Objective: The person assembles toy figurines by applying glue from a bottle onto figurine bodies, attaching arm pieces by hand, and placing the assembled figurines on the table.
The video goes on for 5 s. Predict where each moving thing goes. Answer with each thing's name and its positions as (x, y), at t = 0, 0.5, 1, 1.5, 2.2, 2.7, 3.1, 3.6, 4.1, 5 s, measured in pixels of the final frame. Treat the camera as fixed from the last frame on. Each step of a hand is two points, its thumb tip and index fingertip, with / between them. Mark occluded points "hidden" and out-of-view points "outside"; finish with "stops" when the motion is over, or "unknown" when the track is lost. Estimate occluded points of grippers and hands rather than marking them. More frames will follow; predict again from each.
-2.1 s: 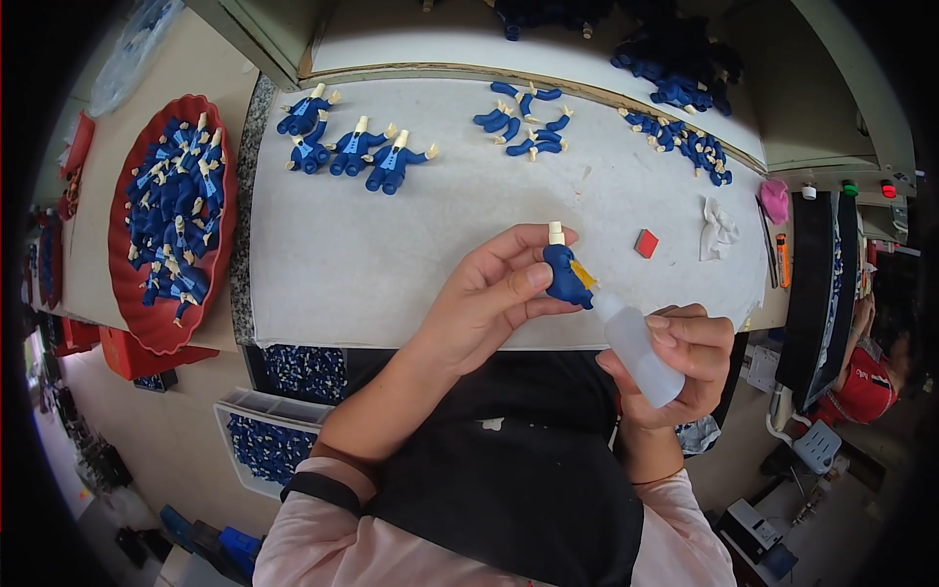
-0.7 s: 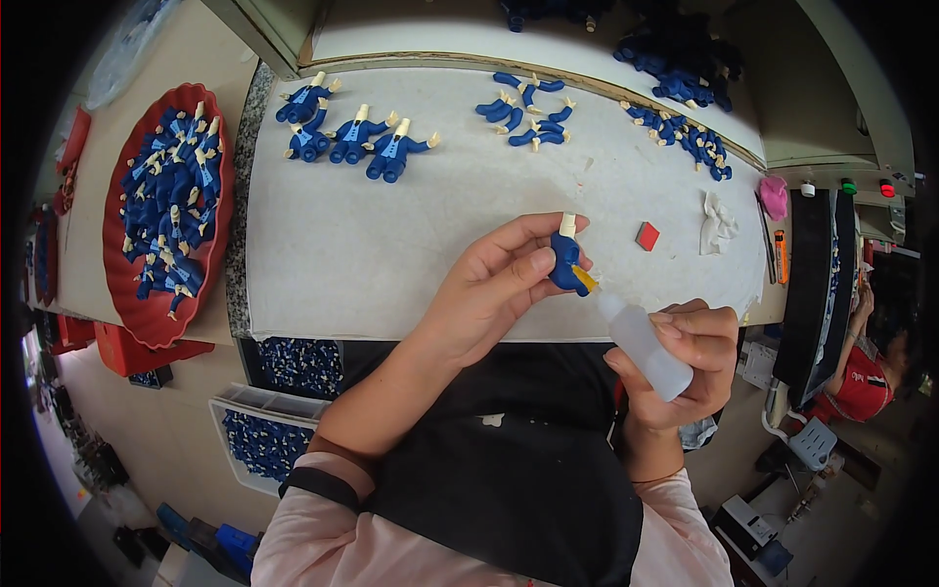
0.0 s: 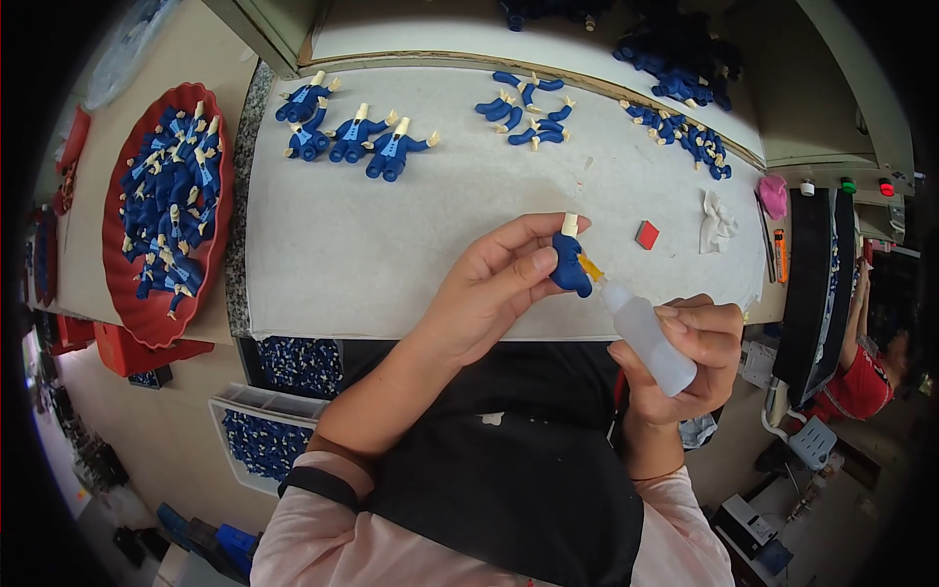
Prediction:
blue figurine body: (568, 261) (567, 260) (555, 257) (557, 257) (560, 256) (566, 256) (563, 254) (451, 217) (563, 277) (594, 307)
glue bottle with yellow nozzle: (646, 338) (643, 337) (720, 306) (740, 180) (763, 237) (637, 260) (673, 277) (617, 267) (684, 328) (679, 355)
short blue figurine arm: hidden hidden hidden hidden (737, 207) (594, 223) (600, 231) (609, 262) (617, 296) (613, 306)
right hand: (595, 352)/(665, 327) (594, 353)/(661, 326) (682, 306)/(736, 294) (731, 184)/(737, 170) (731, 220)/(730, 195) (594, 238)/(595, 212) (622, 249)/(631, 239) (606, 249)/(600, 225) (613, 317)/(629, 298) (609, 323)/(625, 309)

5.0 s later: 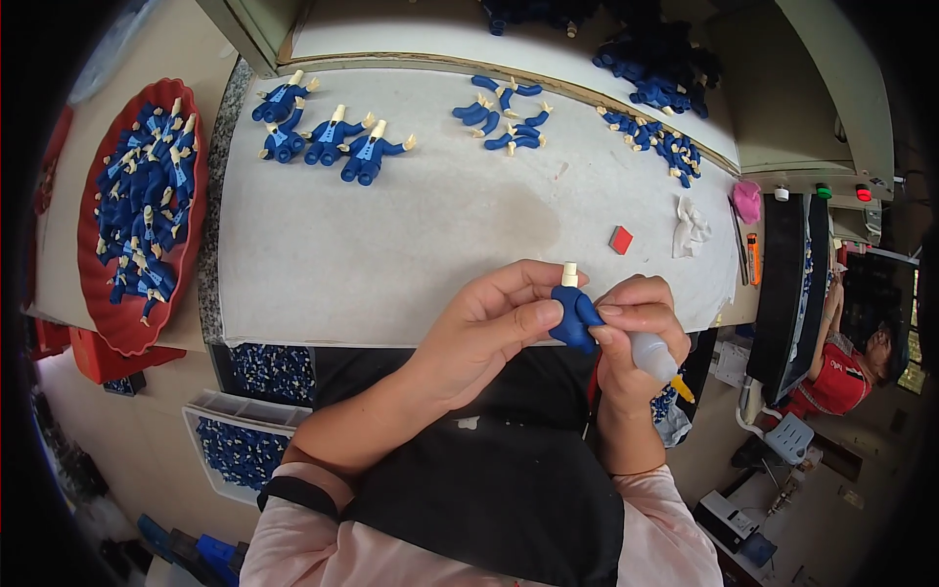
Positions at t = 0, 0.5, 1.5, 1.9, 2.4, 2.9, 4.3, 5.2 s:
blue figurine body: (569, 313) (566, 311) (564, 297) (546, 281) (557, 302) (556, 301) (560, 316) (561, 319)
glue bottle with yellow nozzle: (654, 358) (634, 375) (624, 367) (582, 375) (601, 383) (635, 369) (650, 384) (636, 380)
short blue figurine arm: (588, 311) (580, 314) (574, 300) (557, 289) (539, 305) (533, 297) hidden hidden
left hand: (552, 304)/(572, 278) (552, 315)/(563, 282) (553, 300)/(563, 267) (542, 288)/(553, 250) (529, 282)/(563, 251) (520, 275)/(558, 253) (550, 302)/(575, 274) (552, 307)/(577, 277)
right hand: (584, 328)/(600, 314) (579, 320)/(594, 310) (583, 314)/(591, 299) (573, 323)/(572, 296) (552, 339)/(579, 322) (576, 342)/(620, 312) (597, 408)/(674, 374) (588, 406)/(658, 374)

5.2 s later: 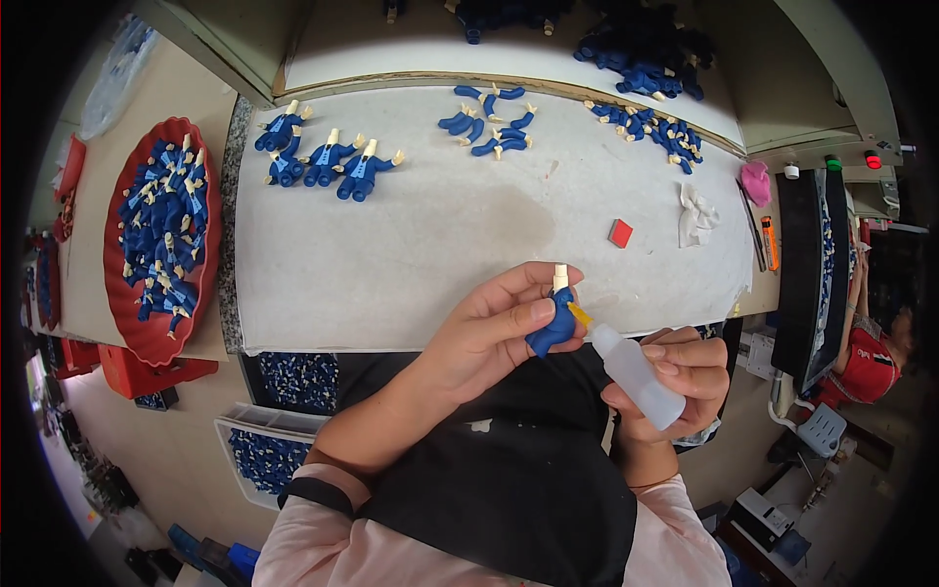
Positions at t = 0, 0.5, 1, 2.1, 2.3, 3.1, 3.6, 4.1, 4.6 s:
blue figurine body: (558, 316) (556, 314) (550, 302) (550, 303) (537, 291) (513, 279) (557, 307) (560, 313) (562, 315)
glue bottle with yellow nozzle: (634, 374) (633, 373) (627, 375) (641, 370) (708, 329) (650, 232) (641, 339) (634, 348) (615, 366)
short blue figurine arm: hidden hidden (531, 289) (531, 289) (521, 276) (530, 289) (535, 297) (539, 302) (541, 308)
curved blue figurine arm with open hand: (522, 120) (522, 120) (522, 120) (522, 120) (522, 120) (580, 220) (586, 300) (583, 312) (580, 317)
left hand: (546, 304)/(573, 273) (546, 304)/(569, 275) (548, 304)/(557, 269) (550, 309)/(559, 269) (528, 292)/(544, 251) (489, 278)/(505, 239) (549, 317)/(552, 277) (557, 326)/(561, 282) (560, 329)/(563, 292)
right hand: (585, 403)/(657, 368) (584, 399)/(654, 370) (576, 398)/(647, 371) (598, 400)/(669, 359) (663, 333)/(721, 308) (585, 234)/(588, 211) (598, 313)/(600, 290) (586, 329)/(600, 307) (594, 334)/(597, 315)

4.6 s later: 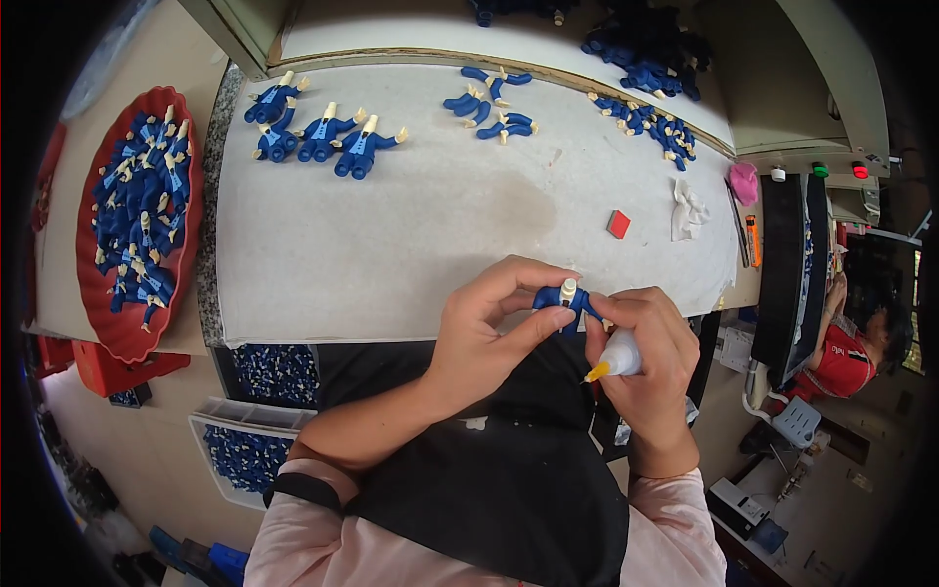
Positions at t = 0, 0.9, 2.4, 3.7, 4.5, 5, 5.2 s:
blue figurine body: (566, 304) (569, 309) (566, 294) (554, 287) stops
glue bottle with yellow nozzle: (619, 355) (607, 370) (602, 345) (631, 326) (622, 320) (601, 345) (600, 358)
curved blue figurine arm with open hand: (590, 305) (590, 312) (583, 298) (586, 287) (579, 285) (567, 271) (546, 280)
left hand: (563, 318)/(568, 281) (561, 322)/(566, 293) (556, 309)/(564, 276) (555, 298)/(549, 262) (546, 296)/(553, 273) (537, 278)/(552, 254) (519, 259)/(553, 251)
right hand: (596, 323)/(603, 304) (598, 334)/(604, 304) (588, 312)/(593, 293) (579, 309)/(596, 275) (575, 305)/(585, 286) (539, 326)/(584, 272) (558, 323)/(585, 281)

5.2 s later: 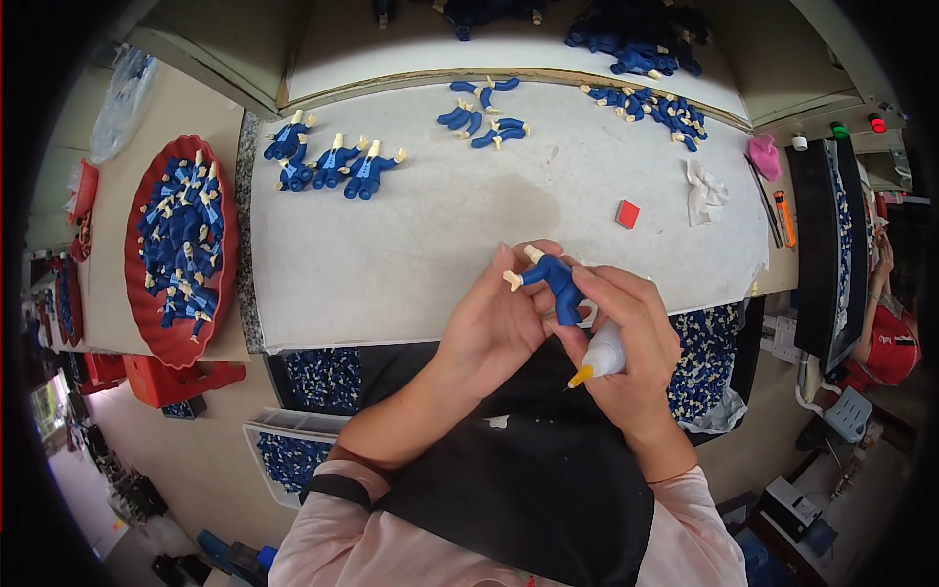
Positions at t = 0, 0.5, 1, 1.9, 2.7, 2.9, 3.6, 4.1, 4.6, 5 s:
blue figurine body: (558, 282) (557, 301) (568, 292) (576, 297) (580, 312) (575, 317) (592, 315) (581, 309) (568, 289) (569, 288)
glue bottle with yellow nozzle: (605, 352) (607, 375) (621, 363) (624, 366) (624, 380) (616, 388) (646, 361) (622, 372) (594, 349) (597, 348)
curved blue figurine arm with open hand: (530, 276) (527, 298) (543, 298) (550, 294) (563, 310) (561, 308) (571, 318) (563, 303) (555, 284) (558, 280)
left hand: (517, 258)/(554, 248) (518, 263)/(558, 264) (510, 298)/(571, 248) (518, 278)/(575, 249) (551, 322)/(576, 271) (555, 322)/(586, 280) (563, 335)/(558, 297) (555, 315)/(555, 295) (543, 290)/(541, 283) (542, 291)/(547, 281)
right hand: (564, 319)/(581, 274) (563, 335)/(572, 304) (578, 320)/(587, 291) (586, 332)/(594, 292) (588, 343)/(594, 308) (588, 350)/(588, 319) (591, 348)/(607, 303) (586, 347)/(596, 300) (580, 319)/(579, 286) (576, 318)/(576, 287)

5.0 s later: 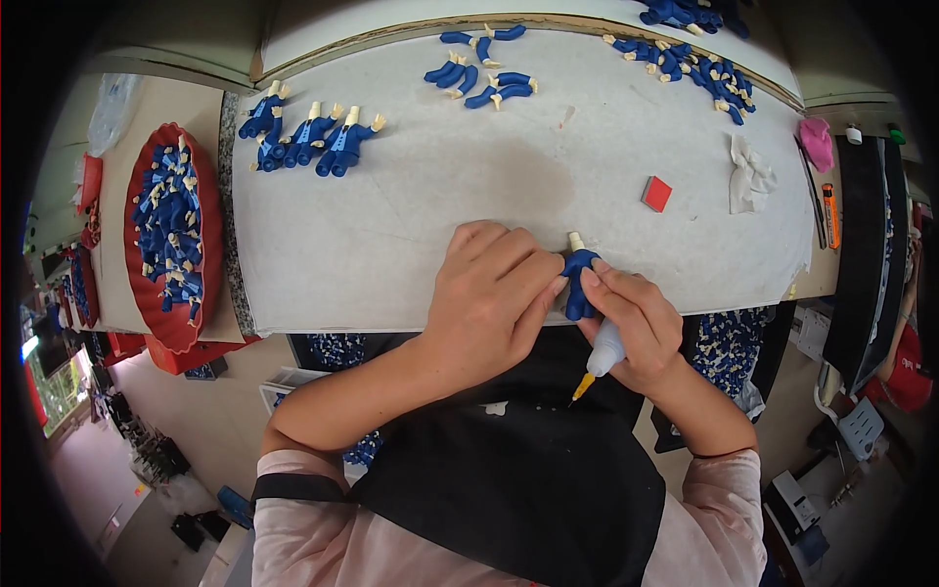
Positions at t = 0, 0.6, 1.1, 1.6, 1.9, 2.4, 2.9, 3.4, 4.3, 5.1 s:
blue figurine body: (581, 276) (584, 278) (589, 272) (592, 278) (592, 269) (588, 255) (592, 288) (594, 295) (570, 287) (585, 297)
glue bottle with yellow nozzle: (607, 348) (614, 346) (624, 329) (625, 317) (625, 311) (618, 321) (625, 366) (631, 368) (653, 334) (644, 349)
curved blue figurine arm with open hand: (568, 267) hidden hidden hidden hidden (567, 242) (563, 277) (569, 281) (606, 289) (606, 303)
left hand: (549, 278)/(554, 267) (553, 281)/(560, 268) (564, 265)/(567, 250) (570, 269)/(565, 262) (571, 262)/(567, 255) (561, 263)/(561, 245) (566, 294)/(563, 271) (549, 286)/(561, 271) (574, 301)/(576, 246) (571, 305)/(595, 264)
right hand: (588, 309)/(589, 277) (593, 307)/(596, 277) (590, 301)/(600, 260) (588, 303)/(605, 272) (587, 299)/(604, 262) (588, 293)/(602, 252) (589, 324)/(608, 294) (583, 332)/(614, 303) (594, 311)/(617, 276) (607, 309)/(614, 295)

